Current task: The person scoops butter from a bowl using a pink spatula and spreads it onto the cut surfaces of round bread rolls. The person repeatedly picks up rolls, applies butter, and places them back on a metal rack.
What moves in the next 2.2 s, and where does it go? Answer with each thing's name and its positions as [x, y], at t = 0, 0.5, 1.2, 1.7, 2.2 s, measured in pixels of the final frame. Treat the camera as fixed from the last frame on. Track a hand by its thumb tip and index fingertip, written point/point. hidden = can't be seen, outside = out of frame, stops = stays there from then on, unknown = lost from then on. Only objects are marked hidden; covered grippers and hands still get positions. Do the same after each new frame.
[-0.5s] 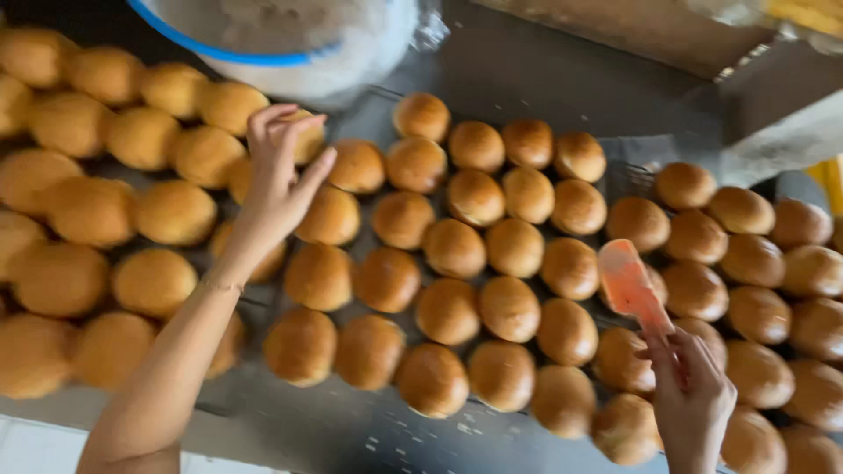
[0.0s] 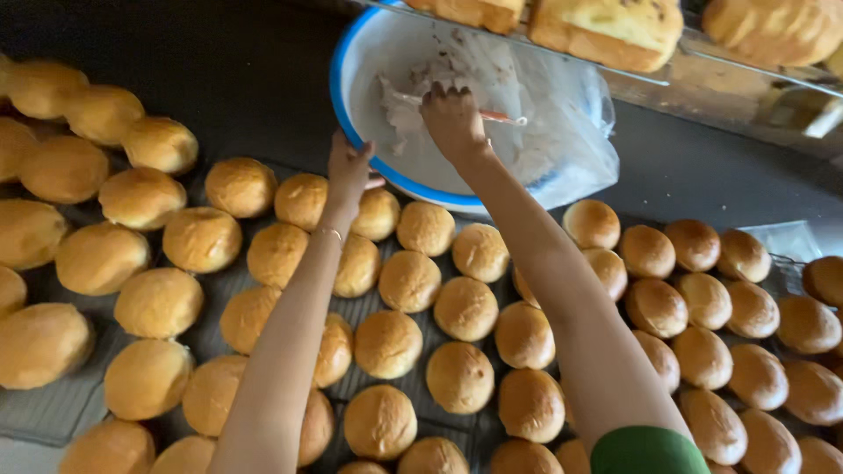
pink spatula: [461, 109] [451, 146] [544, 210] outside outside
left hand: [368, 147]/[350, 132] [375, 143]/[348, 130] [355, 258]/[322, 226] outside outside
right hand: [443, 114]/[442, 124] [430, 162]/[434, 164] [575, 242]/[560, 257] outside outside

